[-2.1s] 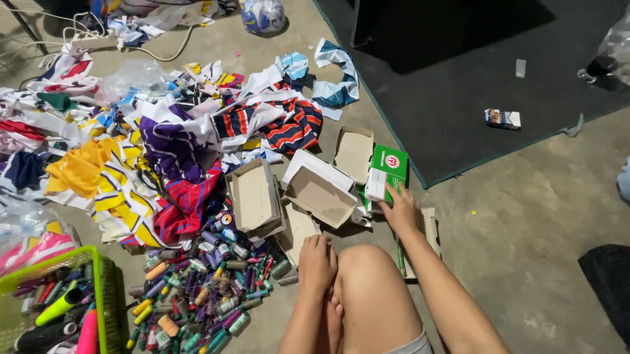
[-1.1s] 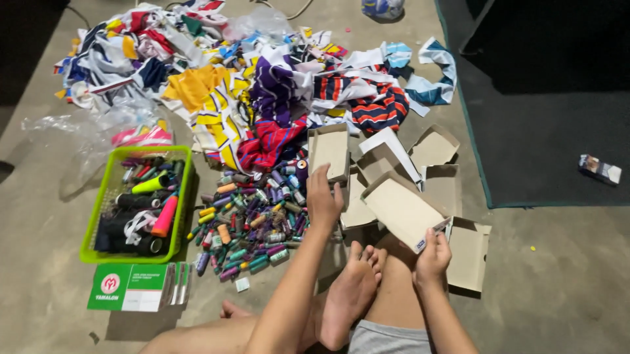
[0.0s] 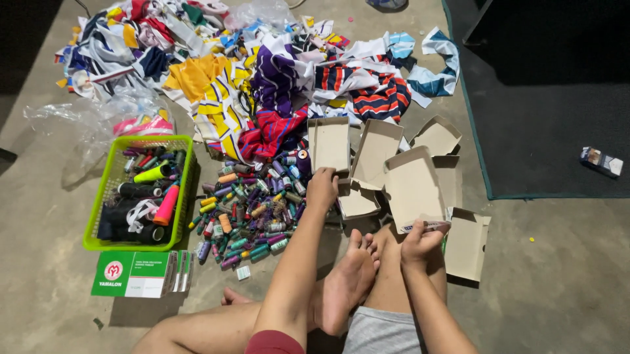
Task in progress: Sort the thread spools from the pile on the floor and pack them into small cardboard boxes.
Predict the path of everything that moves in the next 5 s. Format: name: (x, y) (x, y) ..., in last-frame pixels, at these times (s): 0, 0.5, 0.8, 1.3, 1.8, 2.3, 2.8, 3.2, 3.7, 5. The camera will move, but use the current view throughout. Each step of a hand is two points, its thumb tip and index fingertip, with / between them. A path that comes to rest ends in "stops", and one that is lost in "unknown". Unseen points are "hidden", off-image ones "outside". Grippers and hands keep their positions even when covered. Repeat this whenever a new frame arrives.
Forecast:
green-printed cardboard box tray: (413, 190) (407, 192) (383, 206) (259, 267) (282, 272) (276, 269) (270, 276) stops
white cardboard box tray: (329, 145) (342, 142) (296, 179) (334, 169) stops
sea-green thread spool: hidden hidden hidden hidden (244, 239) (244, 239) (244, 239) (245, 238) (243, 247) (299, 258)
left hand: (337, 177)/(335, 170) (314, 173)/(319, 173) (254, 211)/(266, 215) (271, 277)/(264, 272) (273, 272)/(273, 266) (267, 264)/(263, 257) (252, 255)/(253, 252) (241, 248)/(238, 241) (245, 260)/(236, 251) (294, 266)/(291, 252)
right hand: (420, 217)/(438, 216) (417, 216)/(444, 210) (413, 209)/(423, 198) (331, 226)/(330, 208) (329, 253)/(328, 232) (314, 241)/(324, 230) (324, 246)/(318, 230) (318, 244)/(317, 229) (305, 232)/(306, 219) (294, 245)/(294, 242)

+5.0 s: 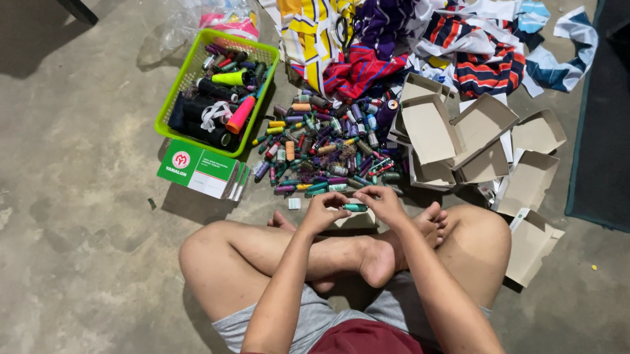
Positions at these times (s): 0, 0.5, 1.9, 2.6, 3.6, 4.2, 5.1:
sea-green thread spool: (354, 207) (343, 187) (346, 167) (333, 200) (360, 214) (360, 210) (360, 206)
red and black thread snips: (380, 165) (380, 165) (380, 165) (378, 162) (387, 211) (387, 211) (387, 206)
left hand: (349, 214)/(350, 200) (340, 193)/(337, 188) (344, 171)/(341, 160) (324, 200)/(329, 190) (359, 228)/(357, 198) (363, 230)/(351, 188) (358, 236)/(340, 195)
right hand: (354, 194)/(354, 191) (365, 184)/(366, 180) (350, 213)/(348, 215) (366, 170)/(376, 171) (373, 216)/(381, 216) (373, 214)/(381, 222) (377, 207)/(378, 218)

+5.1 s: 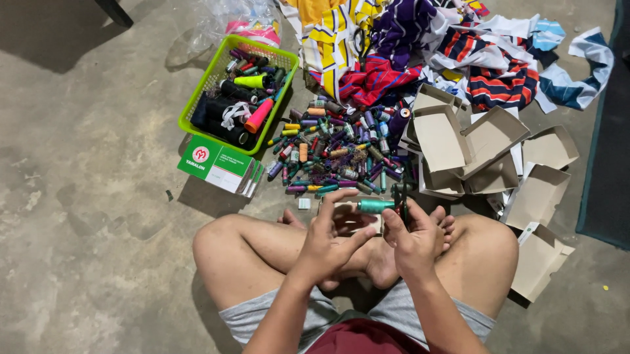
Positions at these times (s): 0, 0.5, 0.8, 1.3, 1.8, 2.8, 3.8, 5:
sea-green thread spool: (374, 206) (373, 214) (369, 209) (374, 215) (378, 215) (389, 204) (339, 194) (333, 205)
red and black thread snips: (402, 205) (399, 206) (404, 221) (401, 231) (437, 212) (410, 208) (389, 169) (396, 173)
left hand: (372, 231)/(357, 191) (377, 231)/(379, 201) (369, 228)/(370, 196) (378, 238)/(379, 207) (377, 239)/(381, 205) (349, 181)/(358, 155) (332, 200)/(331, 191) (328, 209)/(325, 205)
right hand: (391, 207)/(392, 217) (383, 214)/(380, 219) (396, 234)/(403, 209) (403, 232)/(402, 216) (424, 217)/(419, 197) (398, 211)/(397, 204) (372, 183)/(385, 163) (337, 211)/(338, 209)

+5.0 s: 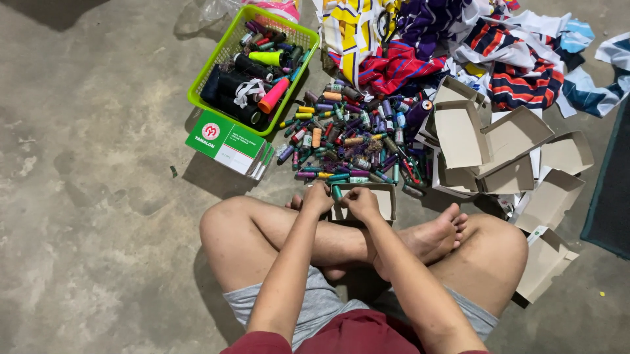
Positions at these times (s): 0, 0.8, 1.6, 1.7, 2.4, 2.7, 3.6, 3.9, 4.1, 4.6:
slim teal thread spool: (339, 177) (339, 177) (339, 177) (339, 177) (338, 177) (323, 152) (318, 165) (320, 163) (327, 162) (366, 189)
left hand: (332, 197)/(329, 193) (327, 192)/(327, 188) (303, 164)/(305, 161) (304, 164)/(305, 161) (330, 180)/(330, 175) (320, 164)/(319, 158) (313, 168)/(313, 162) (316, 168)/(314, 162) (323, 170)/(320, 155) (355, 193)/(357, 182)
right hand: (341, 199)/(342, 198) (399, 193)/(407, 191) (393, 206)/(396, 216) (392, 202)/(398, 207) (388, 199)/(395, 201) (390, 198)/(395, 199) (389, 200)/(395, 199) (390, 197)/(396, 195) (390, 183)/(393, 178) (380, 194)/(376, 183)

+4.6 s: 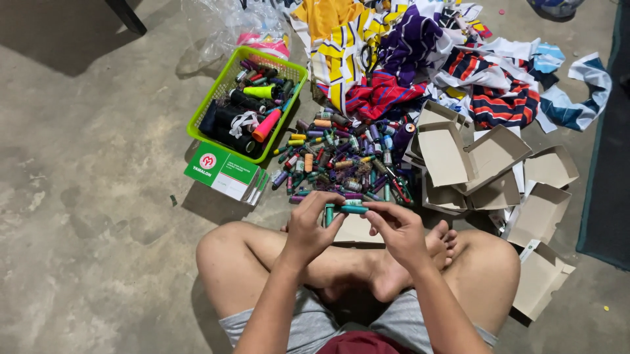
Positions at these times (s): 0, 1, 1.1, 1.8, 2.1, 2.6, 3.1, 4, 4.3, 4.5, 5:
red and black thread snips: (396, 185) (396, 185) (396, 185) (396, 185) (396, 185) (396, 185) (396, 185) (395, 183) (398, 186) (400, 185) (402, 198)
left hand: (344, 213)/(345, 202) (353, 214)/(359, 203) (338, 198)/(345, 188) (361, 222)/(358, 209) (366, 233)/(354, 200) (359, 221)/(353, 196) (359, 219)/(356, 201) (356, 220)/(351, 201) (353, 215)/(348, 198) (357, 216)/(351, 197) (353, 219)/(348, 199)
right hand: (369, 213)/(365, 203) (364, 216)/(362, 203) (368, 211)/(367, 199) (371, 209)/(373, 198) (373, 210)/(374, 201) (370, 211)/(371, 201) (368, 214)/(367, 204) (382, 192)/(384, 184) (393, 193)/(402, 184) (395, 195)/(400, 189) (421, 196)/(398, 209)

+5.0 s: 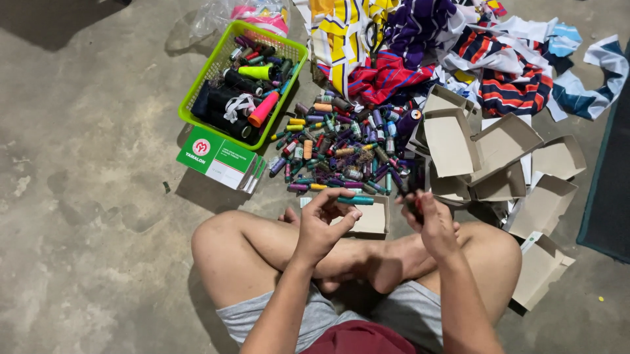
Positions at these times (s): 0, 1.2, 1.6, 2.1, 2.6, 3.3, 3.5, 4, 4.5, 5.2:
slim teal thread spool: (356, 201) (369, 214) (371, 213) (382, 189) (384, 181) (350, 196) (348, 198) (346, 203) hidden hidden
red and black thread snips: (408, 192) (389, 220) (408, 216) (411, 195) (406, 188) (370, 192) (367, 192) (364, 195) (369, 190) (372, 192)
left hand: (358, 214)/(353, 192) (372, 228)/(370, 204) (372, 226)/(369, 203) (364, 230)/(372, 220) (312, 179)/(312, 174) (327, 192)/(323, 193) (339, 202)/(341, 192) (348, 207)/(349, 201) (343, 211)/(344, 201) (339, 221)/(344, 203)
right hand: (429, 190)/(404, 203) (384, 219)/(389, 233) (377, 220)/(381, 210) (394, 198)/(402, 213) (391, 188)/(395, 193) (358, 200)/(369, 206) (356, 199)/(365, 202) (354, 203)/(365, 207) (360, 194)/(366, 191) (362, 196)/(369, 195)

